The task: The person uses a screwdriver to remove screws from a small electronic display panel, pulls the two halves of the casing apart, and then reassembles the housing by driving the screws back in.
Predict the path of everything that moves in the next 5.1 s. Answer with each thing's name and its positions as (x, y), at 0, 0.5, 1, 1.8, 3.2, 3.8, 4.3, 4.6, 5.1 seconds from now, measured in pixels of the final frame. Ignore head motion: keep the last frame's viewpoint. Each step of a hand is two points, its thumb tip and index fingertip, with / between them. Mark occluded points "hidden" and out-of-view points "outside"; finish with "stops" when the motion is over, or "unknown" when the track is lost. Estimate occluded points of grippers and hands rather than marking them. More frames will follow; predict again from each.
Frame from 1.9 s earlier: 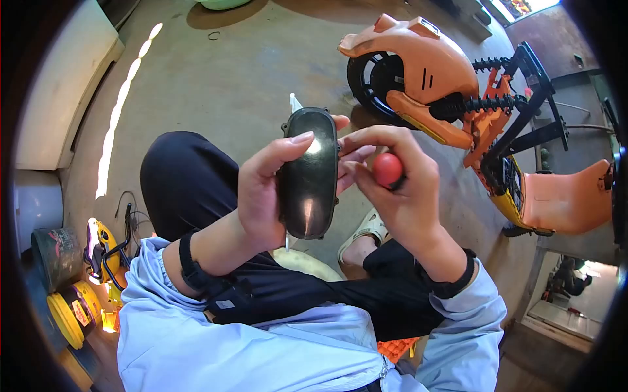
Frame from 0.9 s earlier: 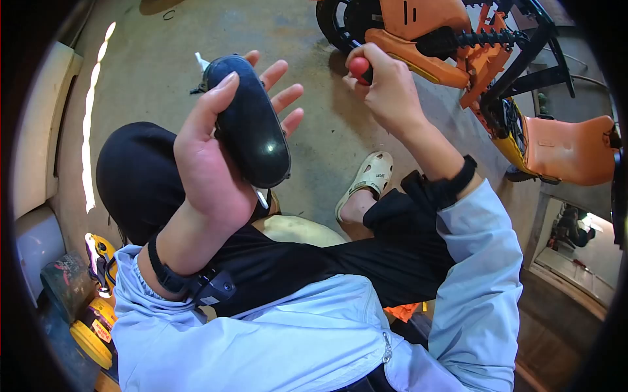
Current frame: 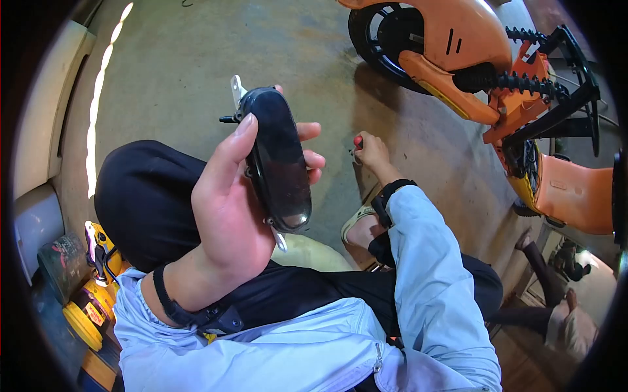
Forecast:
black oval display panel: (276, 159) (286, 174) (288, 174) (305, 170) (290, 162) (284, 155) (292, 161) stops
red and black screwdriver: (358, 142) (445, 163) (506, 223) (455, 230) (441, 237) stops
left hand: (241, 116)/(282, 97) (239, 136)/(304, 113) (237, 126)/(311, 131) (253, 120)/(331, 134) (239, 129)/(305, 106) (218, 122)/(290, 91) (231, 122)/(308, 120) (232, 122)/(309, 126) (235, 122)/(311, 128)
right hand: (354, 150)/(359, 140) (468, 122)/(451, 131) (566, 240)/(551, 216) (527, 240)/(507, 218) (523, 253)/(496, 207) (506, 278)/(503, 218) (512, 273)/(503, 221) (516, 271)/(514, 216) (502, 269)/(502, 216)

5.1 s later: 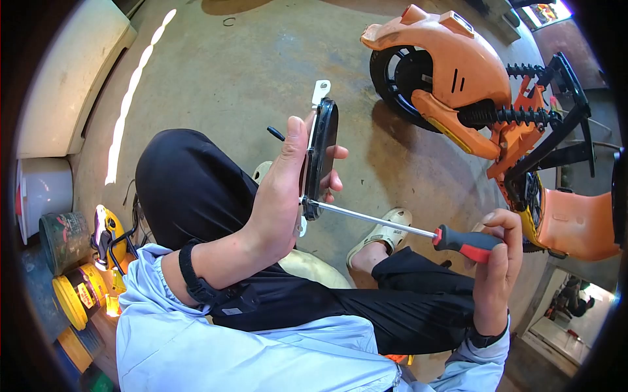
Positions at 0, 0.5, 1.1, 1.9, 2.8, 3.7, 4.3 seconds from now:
black oval display panel: (320, 159) (319, 159) (325, 164) (327, 166) (327, 166) (330, 168) (374, 206)
red and black screwdriver: (438, 236) (440, 234) (436, 233) (439, 233) (439, 228) (486, 233) (438, 271)
left hand: (286, 121)/(337, 138) (291, 124)/(338, 148) (315, 126)/(338, 148) (318, 127)/(339, 151) (318, 128)/(339, 152) (305, 127)/(351, 152) (366, 178)/(383, 183)
right hand: (491, 256)/(491, 218) (499, 262)/(497, 207) (492, 259)/(492, 206) (488, 258)/(492, 200) (493, 253)/(490, 205) (548, 252)/(525, 217) (394, 264)/(423, 251)

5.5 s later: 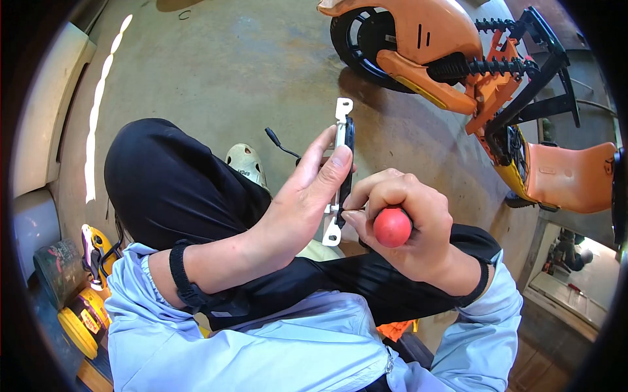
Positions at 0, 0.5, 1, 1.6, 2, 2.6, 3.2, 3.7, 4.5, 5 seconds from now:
black oval display panel: (345, 171) (325, 161) (281, 134) (270, 113) (273, 120) (273, 134) (296, 137) (295, 139) (289, 141) (291, 143)
red and black screwdriver: (391, 225) (410, 200) (369, 140) (343, 139) (366, 109) (506, 176) (457, 195) (449, 187) (421, 199) (424, 198)
left hand: (336, 148)/(343, 135) (309, 135)/(341, 141) (245, 106)/(297, 95) (235, 95)/(284, 82) (237, 106)/(290, 87) (219, 96)/(305, 90) (248, 101)/(326, 106) (254, 103)/(322, 112) (265, 106)/(304, 116) (267, 109)/(306, 119)
right hand: (353, 217)/(373, 215) (371, 195)/(388, 185) (368, 149)/(369, 136) (343, 149)/(345, 136) (353, 118)/(365, 112) (569, 180)/(548, 143) (539, 205)/(523, 155) (530, 198)/(511, 148) (484, 217)/(495, 162) (501, 215)/(497, 158)

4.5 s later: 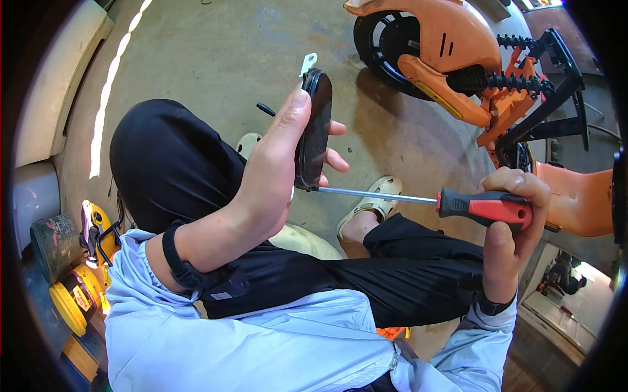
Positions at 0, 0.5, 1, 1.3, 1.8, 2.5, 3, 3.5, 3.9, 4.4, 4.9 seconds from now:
right hand: (499, 224)/(511, 173) (516, 223)/(514, 170) (503, 214)/(504, 173) (504, 210)/(508, 167) (499, 215)/(502, 166) (501, 208)/(502, 164) (505, 211)/(501, 163) (501, 226)/(513, 160) (494, 214)/(505, 157) (503, 218)/(515, 152) (506, 221)/(515, 153)

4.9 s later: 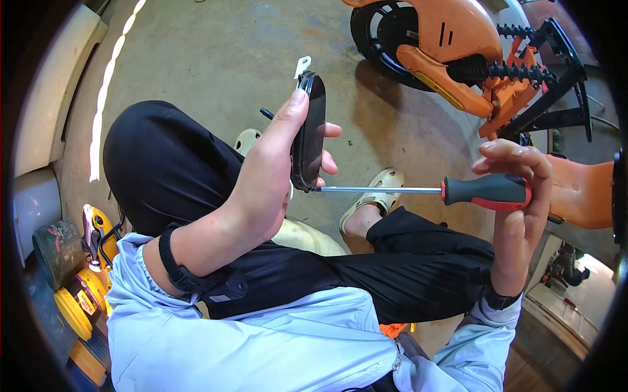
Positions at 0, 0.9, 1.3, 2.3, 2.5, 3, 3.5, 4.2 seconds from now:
black oval display panel: (309, 132) (322, 128) (353, 135) (360, 138) (357, 137) (305, 111) (283, 94) (294, 104)
red and black screwdriver: (444, 191) (482, 198) (431, 208) (426, 204) (433, 201) (403, 128) (360, 133) (412, 118)
left hand: (293, 93)/(325, 112) (287, 89)/(345, 102) (317, 102)/(371, 107) (358, 126)/(367, 102) (345, 119)/(365, 101) (261, 81)/(331, 74) (242, 71)/(296, 62) (244, 64)/(317, 51)
right hand: (515, 216)/(521, 144) (522, 190)/(517, 158) (390, 218)/(411, 198) (384, 208)/(404, 195) (392, 199)/(410, 187) (399, 134)/(401, 125) (360, 142)/(360, 133) (400, 95)/(413, 96)

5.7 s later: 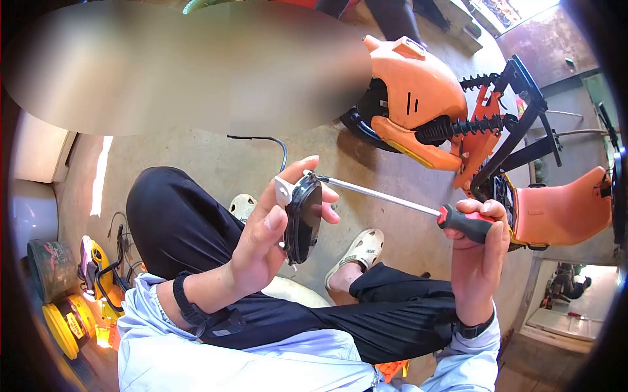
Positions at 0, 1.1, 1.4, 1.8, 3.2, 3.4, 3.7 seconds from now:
red and black screwdriver: (441, 215) (424, 218) (424, 218) (422, 217) (436, 211) (431, 215) (431, 216)
left hand: (274, 211)/(307, 159) (281, 209)/(297, 157) (279, 200)/(303, 161) (281, 189)/(303, 163) (296, 233)/(309, 165) (297, 232)/(308, 166) (297, 233)/(314, 170)
right hand: (506, 227)/(483, 209) (487, 216)/(449, 221) (474, 224)/(463, 213) (469, 233)/(465, 214) (501, 217)/(474, 192) (482, 219)/(464, 202) (489, 219)/(471, 201)

